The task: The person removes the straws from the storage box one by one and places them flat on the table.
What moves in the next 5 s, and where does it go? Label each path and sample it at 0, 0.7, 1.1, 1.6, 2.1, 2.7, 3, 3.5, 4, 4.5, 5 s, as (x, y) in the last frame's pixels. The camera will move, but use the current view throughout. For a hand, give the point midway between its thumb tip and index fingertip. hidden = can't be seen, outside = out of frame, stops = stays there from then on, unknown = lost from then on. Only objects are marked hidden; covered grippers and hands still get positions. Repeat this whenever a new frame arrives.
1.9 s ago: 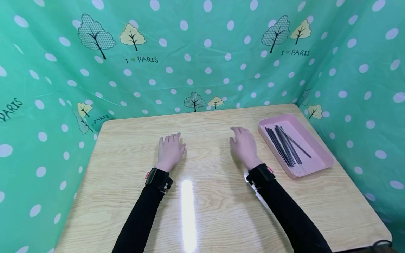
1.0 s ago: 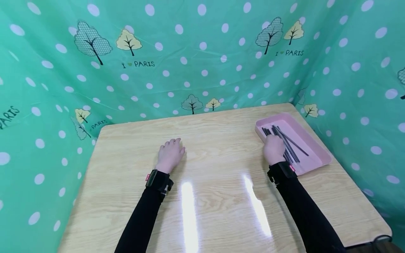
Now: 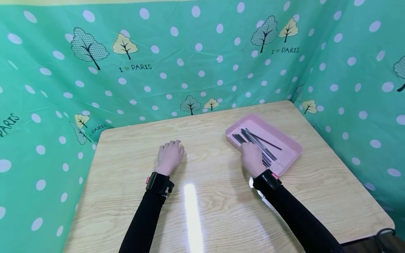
pink plastic tray: (264, 145) (232, 152) (221, 158) (217, 164) (217, 165) (210, 165) (200, 167) (184, 171) (168, 173) stops
left hand: (181, 146) (180, 145) (181, 143) (185, 143) (186, 146) (182, 147) (173, 148) (157, 152) (140, 155) stops
right hand: (248, 154) (223, 168) (218, 180) (218, 191) (220, 191) (216, 177) (220, 173) (218, 176) (216, 177) (209, 174) (179, 161)

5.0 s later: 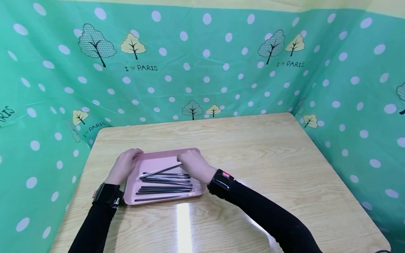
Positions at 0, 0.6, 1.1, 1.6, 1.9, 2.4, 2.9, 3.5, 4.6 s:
black wrapped straw: (163, 170) (165, 173) (163, 172) (167, 166) (178, 157) (224, 150) (241, 153) (239, 155) (233, 154)
right hand: (180, 165) (171, 173) (172, 171) (178, 166) (190, 158) (230, 152) (247, 154) (245, 157) (222, 151)

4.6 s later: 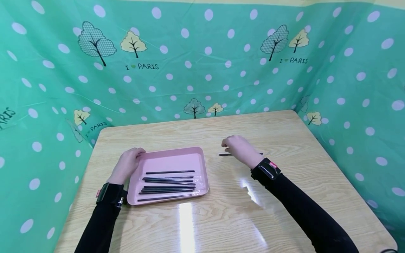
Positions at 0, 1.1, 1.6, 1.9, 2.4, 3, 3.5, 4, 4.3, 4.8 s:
black wrapped straw: (170, 172) (170, 172) (168, 172) (168, 173) (169, 175) (168, 173) (164, 169) (172, 164) (189, 158) (225, 150)
right hand: (225, 150) (175, 167) (178, 174) (176, 174) (177, 174) (177, 172) (176, 168) (185, 163) (201, 157) (235, 153)

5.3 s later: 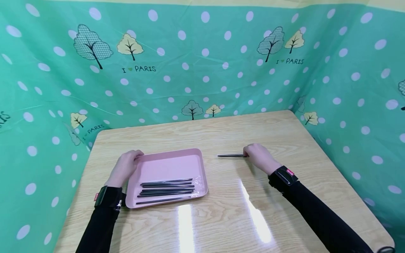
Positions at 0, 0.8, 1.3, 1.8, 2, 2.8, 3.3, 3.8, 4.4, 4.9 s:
right hand: (249, 158) (248, 155) (247, 154) (247, 153) (245, 154) (212, 153) (190, 158) (173, 166) (173, 182) (172, 183)

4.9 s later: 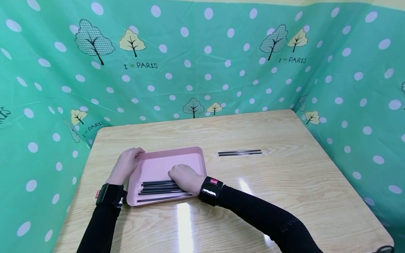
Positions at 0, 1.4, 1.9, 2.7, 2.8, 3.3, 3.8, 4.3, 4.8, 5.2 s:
black wrapped straw: (166, 181) (167, 181) (167, 179) (168, 171) (169, 171) (178, 167) (200, 161) (227, 154) (241, 154) (243, 155)
right hand: (174, 181) (177, 180) (176, 178) (179, 170) (180, 170) (191, 166) (208, 160) (234, 156) (248, 156) (249, 156)

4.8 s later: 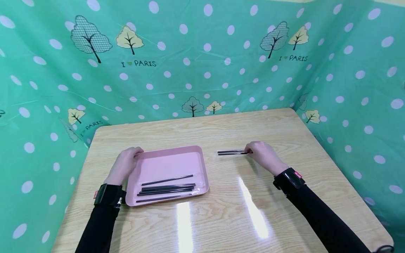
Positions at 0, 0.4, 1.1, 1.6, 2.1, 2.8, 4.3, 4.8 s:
right hand: (248, 155) (249, 156) (248, 156) (249, 156) (249, 155) (244, 153) (173, 175) (177, 181)

